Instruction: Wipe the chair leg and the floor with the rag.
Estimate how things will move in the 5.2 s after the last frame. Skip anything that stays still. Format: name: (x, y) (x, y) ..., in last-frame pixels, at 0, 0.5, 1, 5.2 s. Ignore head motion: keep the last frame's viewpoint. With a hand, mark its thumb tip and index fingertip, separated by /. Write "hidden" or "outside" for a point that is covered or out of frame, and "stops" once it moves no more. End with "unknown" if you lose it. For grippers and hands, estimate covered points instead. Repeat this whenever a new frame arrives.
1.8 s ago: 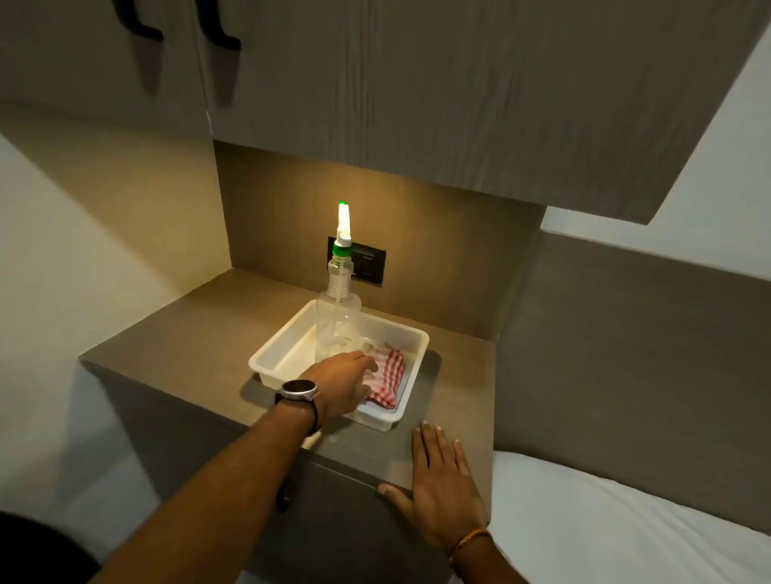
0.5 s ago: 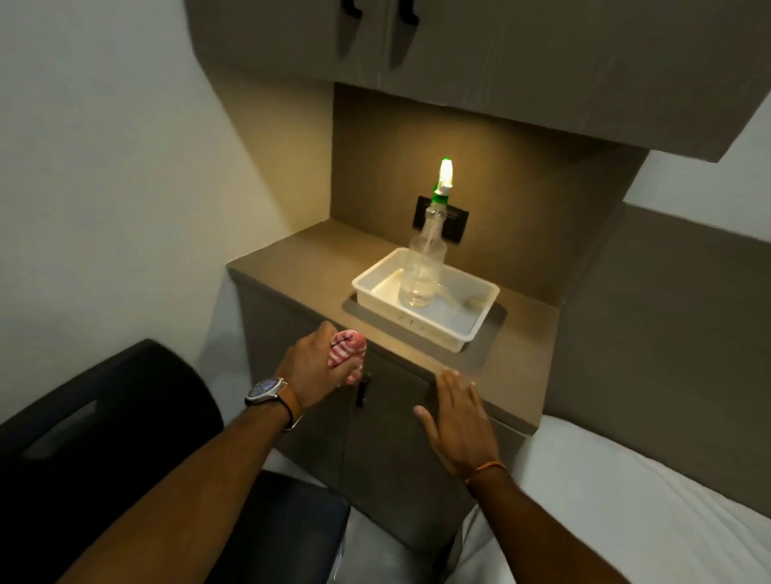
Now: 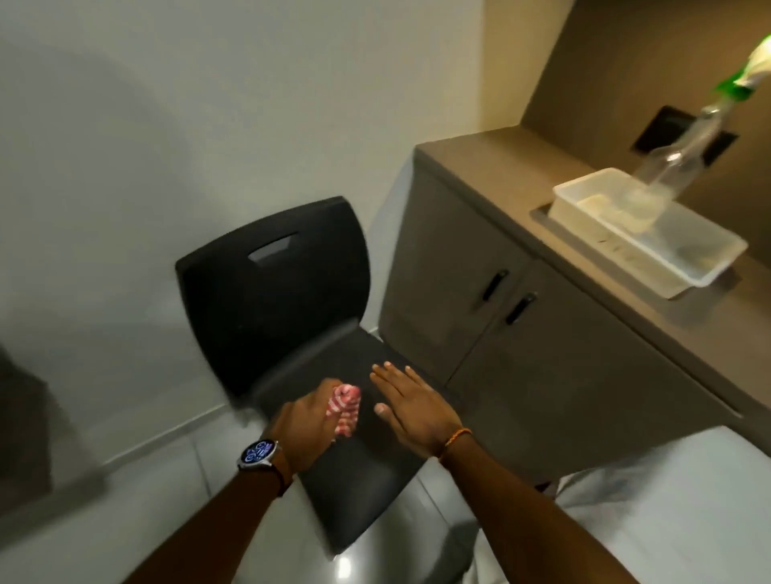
red and white checkered rag: (345, 408) (258, 500) (325, 557) hidden
left hand: (349, 403)/(344, 389) (260, 500)/(259, 492) (332, 542)/(331, 524) unknown
right hand: (378, 399)/(373, 365) (305, 459)/(297, 434) (311, 479)/(299, 451) (308, 480)/(294, 452)

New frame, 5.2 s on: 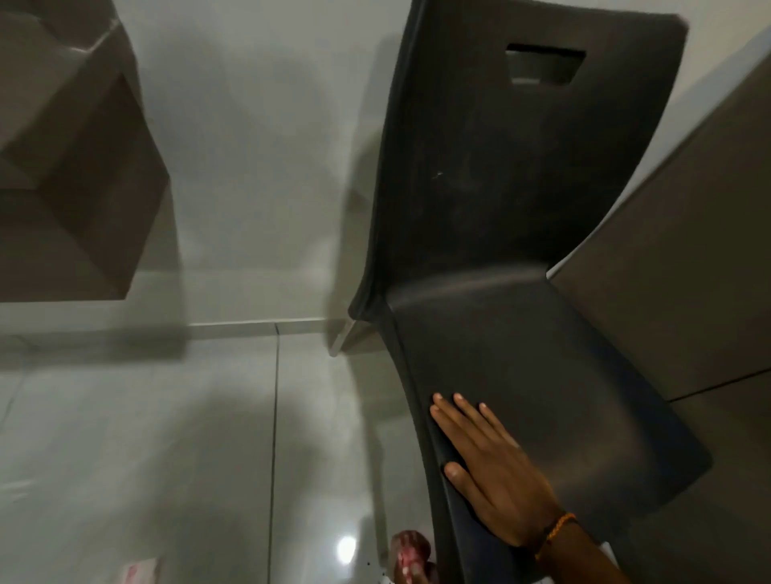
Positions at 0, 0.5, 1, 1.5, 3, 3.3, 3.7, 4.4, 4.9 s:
red and white checkered rag: hidden (334, 374) (329, 316) (338, 330) (340, 328) (341, 320) (338, 327) (343, 317) (338, 324)
right hand: (447, 457)/(436, 404) (419, 404)/(405, 359) (396, 359)/(380, 340) (396, 353)/(376, 339) (396, 347)/(378, 338) (400, 353)/(381, 339) (396, 350)/(381, 340) stops

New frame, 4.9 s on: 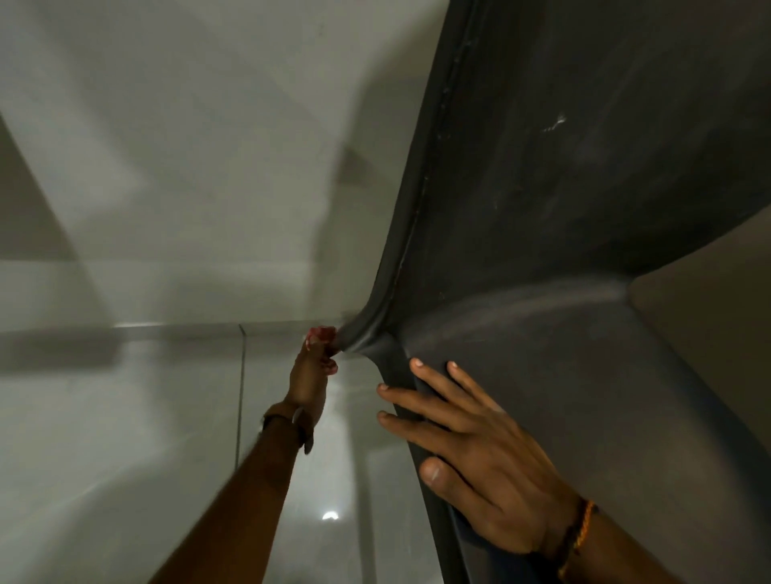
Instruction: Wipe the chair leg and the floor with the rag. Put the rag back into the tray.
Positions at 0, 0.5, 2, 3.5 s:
red and white checkered rag: (322, 343) (315, 346) (412, 356) hidden
left hand: (320, 338)/(341, 333) (313, 337)/(333, 340) (398, 320)/(413, 275) unknown
right hand: (423, 447)/(384, 409) (426, 446)/(385, 407) (770, 545)/(714, 368) unknown

